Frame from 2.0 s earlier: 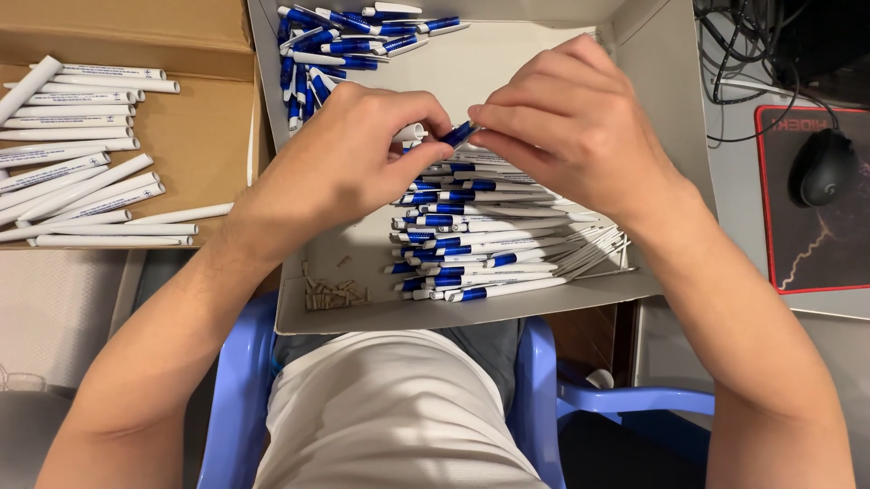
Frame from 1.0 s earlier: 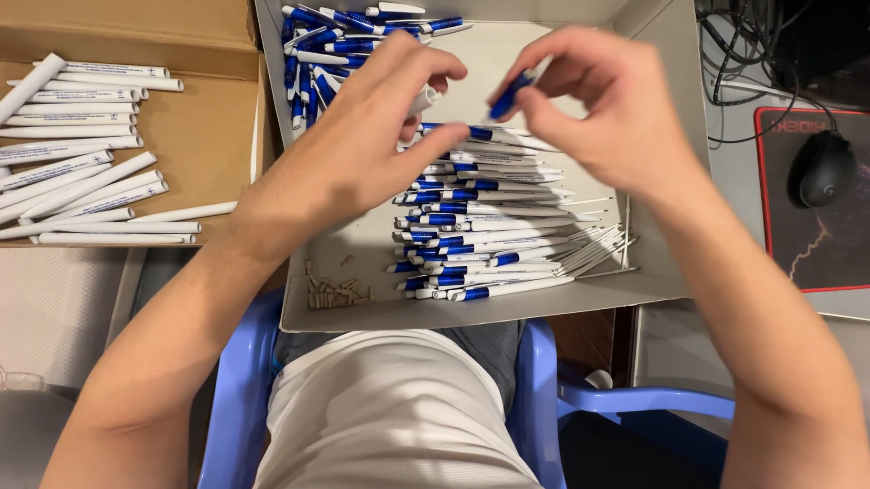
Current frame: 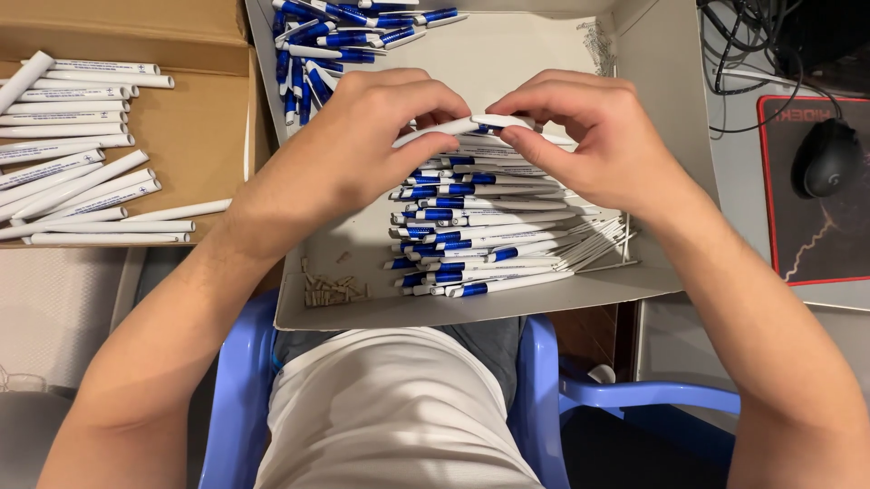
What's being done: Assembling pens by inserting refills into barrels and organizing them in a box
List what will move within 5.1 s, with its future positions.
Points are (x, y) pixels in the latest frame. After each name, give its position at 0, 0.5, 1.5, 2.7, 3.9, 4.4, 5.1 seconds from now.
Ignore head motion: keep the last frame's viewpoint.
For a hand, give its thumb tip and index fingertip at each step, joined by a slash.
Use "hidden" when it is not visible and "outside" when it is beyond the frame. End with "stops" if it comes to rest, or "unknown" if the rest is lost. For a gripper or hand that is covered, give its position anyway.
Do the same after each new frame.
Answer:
blue pen top with white clip: (503, 124) (493, 129) (496, 127) (508, 122) (516, 116) (514, 123) (520, 127)
right hand: (502, 130)/(492, 118) (498, 131)/(480, 117) (502, 131)/(484, 115) (503, 126)/(503, 131) (522, 97)/(545, 154) (519, 113)/(523, 126) (513, 134)/(515, 115)

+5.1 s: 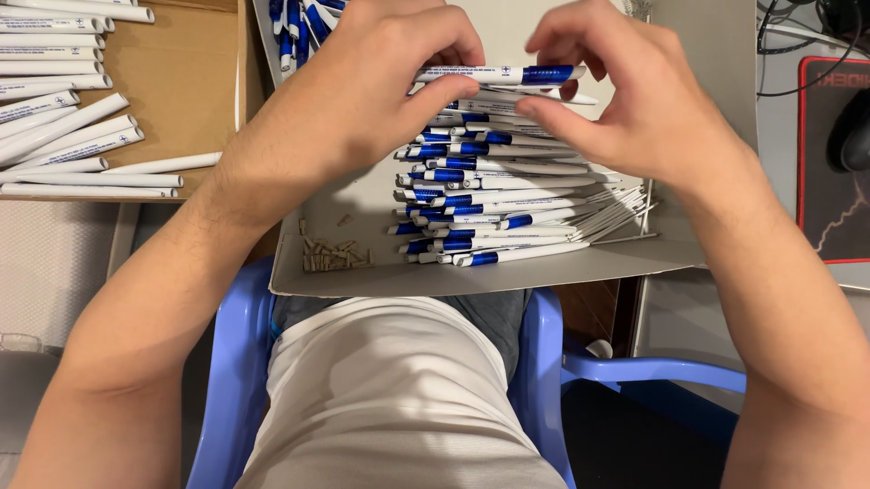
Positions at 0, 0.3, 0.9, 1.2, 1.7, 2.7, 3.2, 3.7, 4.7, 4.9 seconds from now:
blue pen top with white clip: (548, 75) (538, 84) (544, 77) (542, 76) (535, 81) (556, 64) (574, 4) (464, 46) (305, 105) hidden
white pen barrel: (462, 75) (463, 81) (462, 78) (462, 74) (463, 80) (495, 78) (508, 53) (633, 90) (381, 124) (382, 123)
left hand: (479, 83)/(471, 79) (478, 91)/(470, 83) (475, 87)/(465, 77) (475, 83)/(468, 73) (476, 93)/(468, 82) (488, 92)/(480, 99) (502, 82)/(499, 83) (367, 39)/(365, 42) (315, 43)/(321, 43) (301, 86)/(309, 92)
right hand: (535, 87)/(539, 64) (544, 65)/(554, 105) (529, 93)/(538, 68) (532, 97)/(543, 60) (545, 71)/(548, 89) (551, 56)/(556, 69) outside/(571, 0) outside/(653, 25) (688, 78)/(675, 90) (679, 110)/(660, 124)

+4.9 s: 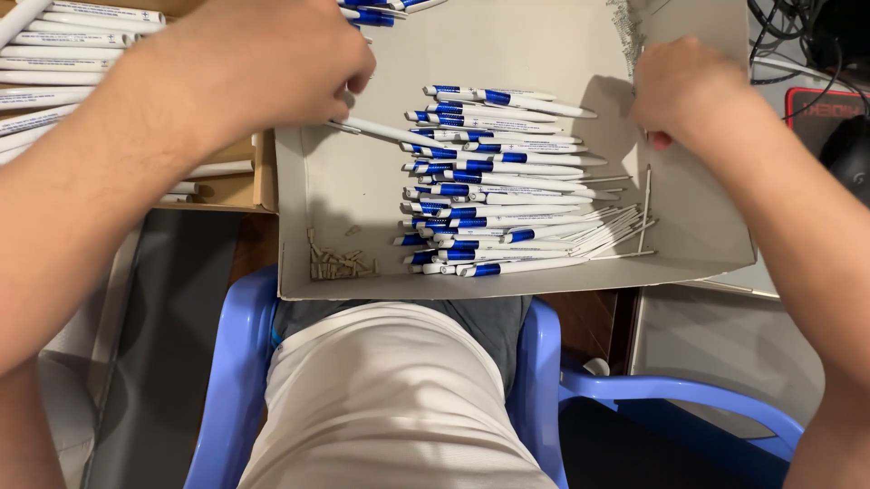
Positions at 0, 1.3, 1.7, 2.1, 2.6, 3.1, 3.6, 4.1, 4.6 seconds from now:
thin white ink refill: hidden hidden (607, 64) (511, 21) (472, 32) (480, 45) (496, 54) (502, 51) (508, 57)
small metal spring: hidden hidden hidden hidden hidden (580, 34) (553, 45) stops
left hand: (320, 97)/(326, 102) (499, 138)/(491, 109) (552, 84)/(567, 46) (445, 16)/(425, 42) (416, 45)/(408, 51) (427, 56)/(421, 58) (437, 62)/(433, 64) (442, 58)/(439, 64) (453, 55)/(450, 65)
right hand: (676, 129)/(658, 142) (634, 105)/(655, 123) (620, 108)/(667, 112) (620, 46)/(636, 90) (610, 92)/(612, 100) (601, 34)/(593, 35) (568, 48)/(565, 48) (569, 41)/(566, 40) (574, 42)/(568, 38)

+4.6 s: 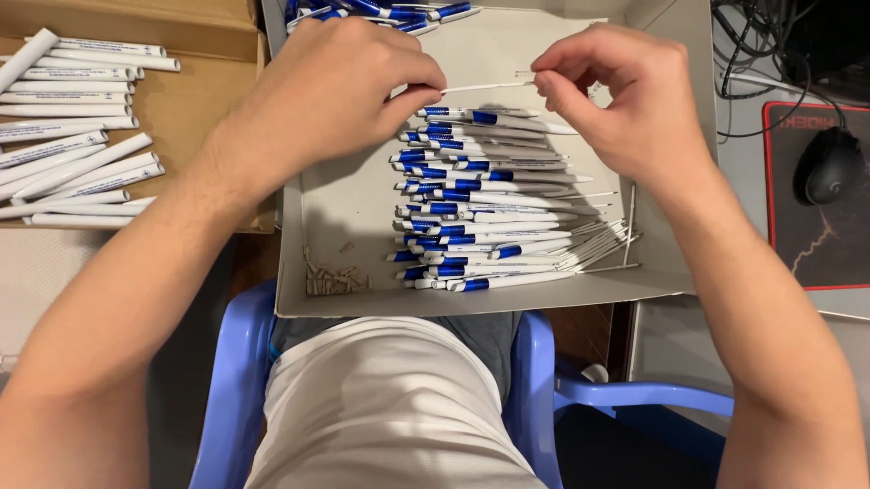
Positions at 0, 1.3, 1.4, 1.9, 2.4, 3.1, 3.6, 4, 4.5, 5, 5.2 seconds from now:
thin white ink refill: (485, 87) (485, 71) (485, 75) (501, 78) outside (600, 66) (592, 85) (519, 115) hidden hidden hidden
white pen barrel: (118, 58) (118, 58) (118, 58) (118, 58) (118, 58) (136, 61) (431, 72) (460, 108) (459, 127) (391, 62) (376, 82)
left hand: (433, 86)/(432, 95) (409, 64)/(403, 99) (415, 66)/(411, 100) (436, 79)/(414, 112) (338, 23)/outside (147, 57)/(149, 57) (448, 83)/(448, 65) (476, 117)/(481, 104) (479, 135)/(476, 122) (408, 83)/(429, 41) (409, 83)/(421, 77)
right hand: (547, 72)/(541, 69) (551, 80)/(554, 78) (545, 82)/(549, 83) (544, 60)/(540, 96) (576, 1)/(552, 28) (597, 71)/(565, 66) (578, 93)/(575, 87) (537, 115)/(540, 107) (516, 109)/(490, 53) (514, 36)/(496, 23) (493, 39)/(464, 2)

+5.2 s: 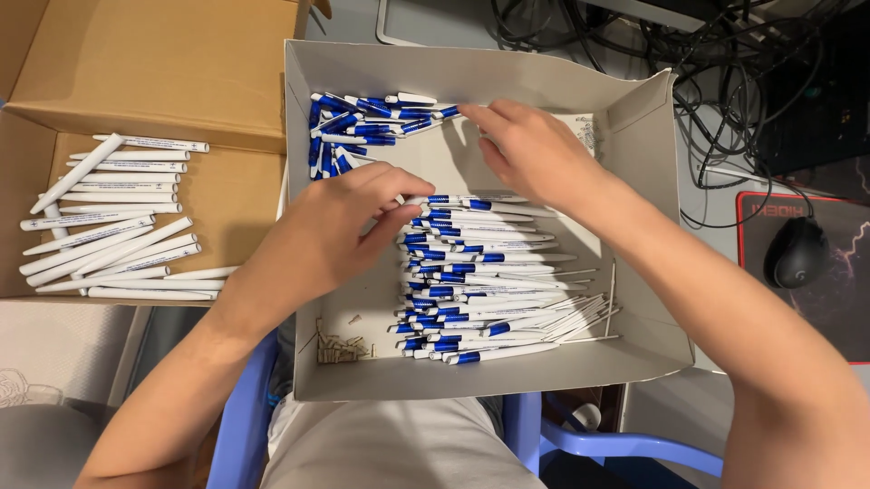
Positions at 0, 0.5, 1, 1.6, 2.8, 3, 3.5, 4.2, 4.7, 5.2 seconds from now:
white pen barrel: (387, 209) (393, 208) (401, 220) (394, 205) hidden hidden hidden hidden (434, 258) (442, 239)
blue pen top with white clip: (450, 111) (479, 120) (441, 214) (419, 197) (464, 243) (461, 252) (460, 251) (460, 250) (484, 239) (497, 219)
left hand: (414, 210)/(424, 202) (409, 212)/(433, 175) (436, 241)/(439, 210) (409, 201)/(423, 199) (455, 251)/(443, 248) (452, 261)/(443, 255) (452, 260)/(441, 256) (454, 262)/(426, 264) (462, 268)/(461, 236) (425, 242)/(472, 191)
right hand: (490, 141)/(466, 110) (487, 130)/(491, 116) (450, 229)/(442, 207) (392, 299)/(399, 298) (509, 227)/(504, 223) (499, 232)/(490, 229) (480, 252)/(481, 251) (472, 256)/(472, 247) (485, 240)/(478, 225) (501, 226)/(487, 200)

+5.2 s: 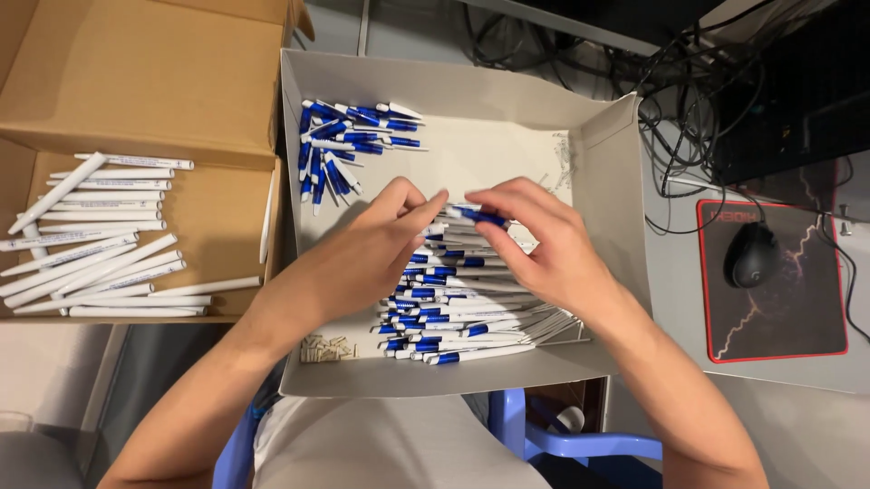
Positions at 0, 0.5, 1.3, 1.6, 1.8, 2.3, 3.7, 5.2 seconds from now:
white pen barrel: (426, 234) (416, 224) (421, 234) (426, 240) (428, 240) (436, 241) (435, 252) (450, 256)
blue pen top with white clip: (476, 215) (489, 222) (480, 237) (482, 236) (480, 235) (485, 239) (499, 259) (510, 254)
left hand: (410, 241)/(454, 193) (422, 229)/(438, 215) (432, 238)/(442, 229) (438, 239)/(448, 233) (438, 242)/(450, 236) (442, 243)/(454, 237) (446, 259)/(459, 247) (429, 262)/(426, 259)
right hand: (481, 225)/(468, 200) (486, 227)/(481, 215) (478, 239)/(467, 231) (476, 239)/(465, 231) (479, 238)/(466, 229) (474, 243)/(465, 231) (503, 265)/(499, 250) (510, 269)/(514, 257)

